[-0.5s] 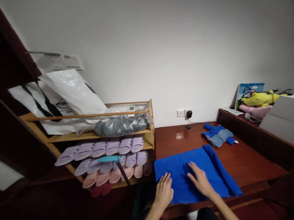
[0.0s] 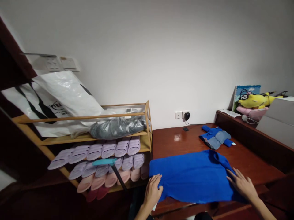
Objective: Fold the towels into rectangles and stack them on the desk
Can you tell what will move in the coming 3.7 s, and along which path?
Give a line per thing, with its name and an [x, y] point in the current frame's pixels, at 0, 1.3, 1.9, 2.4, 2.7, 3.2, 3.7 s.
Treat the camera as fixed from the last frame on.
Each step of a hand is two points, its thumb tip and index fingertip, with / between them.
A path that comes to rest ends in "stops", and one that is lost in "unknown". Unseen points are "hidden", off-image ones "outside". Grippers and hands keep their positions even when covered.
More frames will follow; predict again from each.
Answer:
bright blue towel: [193, 177] [200, 177] [198, 172] [195, 168] [200, 174] [199, 173] [200, 170]
left hand: [157, 187]/[163, 176] [156, 198]/[165, 173] [163, 180]/[164, 168] [163, 181]/[164, 168] [164, 167]/[164, 163] [163, 163]/[163, 155] [165, 160]/[162, 153]
right hand: [229, 179]/[228, 169] [224, 173]/[222, 167] [210, 149]/[212, 147] [208, 154]/[210, 149] [230, 169]/[231, 165] [224, 159]/[229, 157] [218, 151]/[223, 149]

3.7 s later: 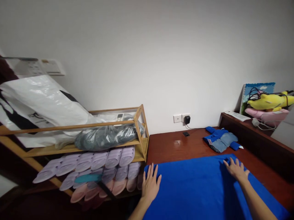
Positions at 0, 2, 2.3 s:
bright blue towel: [201, 188] [197, 193] [198, 194]
right hand: [224, 163]/[230, 161] [205, 197]/[206, 181] [204, 184]/[208, 172]

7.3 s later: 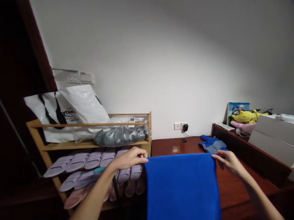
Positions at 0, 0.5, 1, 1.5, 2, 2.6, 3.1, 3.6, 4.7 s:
bright blue towel: [182, 186] [176, 186] [174, 179] [176, 180] [176, 178] [178, 178] [180, 184] [176, 187] [175, 181]
left hand: [149, 160]/[145, 164] [159, 162]/[157, 160] [162, 163]/[164, 157] [166, 167]/[165, 160] [169, 178]/[168, 168] [171, 194]/[170, 179] [170, 207]/[170, 189] unknown
right hand: [213, 156]/[216, 162] [194, 159]/[193, 162] [182, 164]/[183, 159] [183, 166]/[185, 159] [183, 175]/[184, 167] [190, 187]/[189, 175] [194, 201]/[193, 186] [182, 192]/[182, 184] [174, 177]/[178, 166]

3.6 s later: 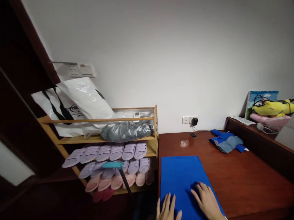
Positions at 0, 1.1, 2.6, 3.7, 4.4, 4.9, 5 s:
bright blue towel: [185, 185] [183, 179] [185, 175] [179, 153] [176, 149] stops
right hand: [192, 193]/[191, 183] [182, 174]/[186, 163] [197, 200]/[198, 183] unknown

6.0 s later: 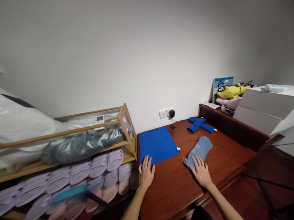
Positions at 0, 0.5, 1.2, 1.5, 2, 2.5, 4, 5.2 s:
gray-blue towel with lettering: [199, 152] [184, 176] [185, 172] [186, 177] [187, 178] [172, 182] [185, 190] [188, 188]
left hand: [152, 166]/[151, 158] [172, 202]/[174, 184] [166, 168]/[173, 162] [167, 177]/[171, 173] [179, 192]/[177, 192] [159, 205]/[161, 196] [163, 200]/[159, 195] [156, 200]/[154, 184]
right hand: [193, 165]/[194, 157] [195, 185]/[185, 170] [200, 185]/[198, 178] [204, 183]/[201, 178] [184, 153]/[181, 153] [174, 189]/[171, 176] [199, 172]/[196, 162] [215, 164]/[214, 156]

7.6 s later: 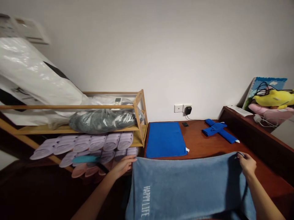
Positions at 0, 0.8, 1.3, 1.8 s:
gray-blue towel with lettering: [189, 188] [187, 168] [189, 176] [191, 179]
left hand: [138, 160]/[137, 158] [148, 152]/[148, 147] [159, 202]/[163, 183] [155, 202]/[159, 185]
right hand: [239, 152]/[240, 153] [215, 148]/[220, 141] unknown

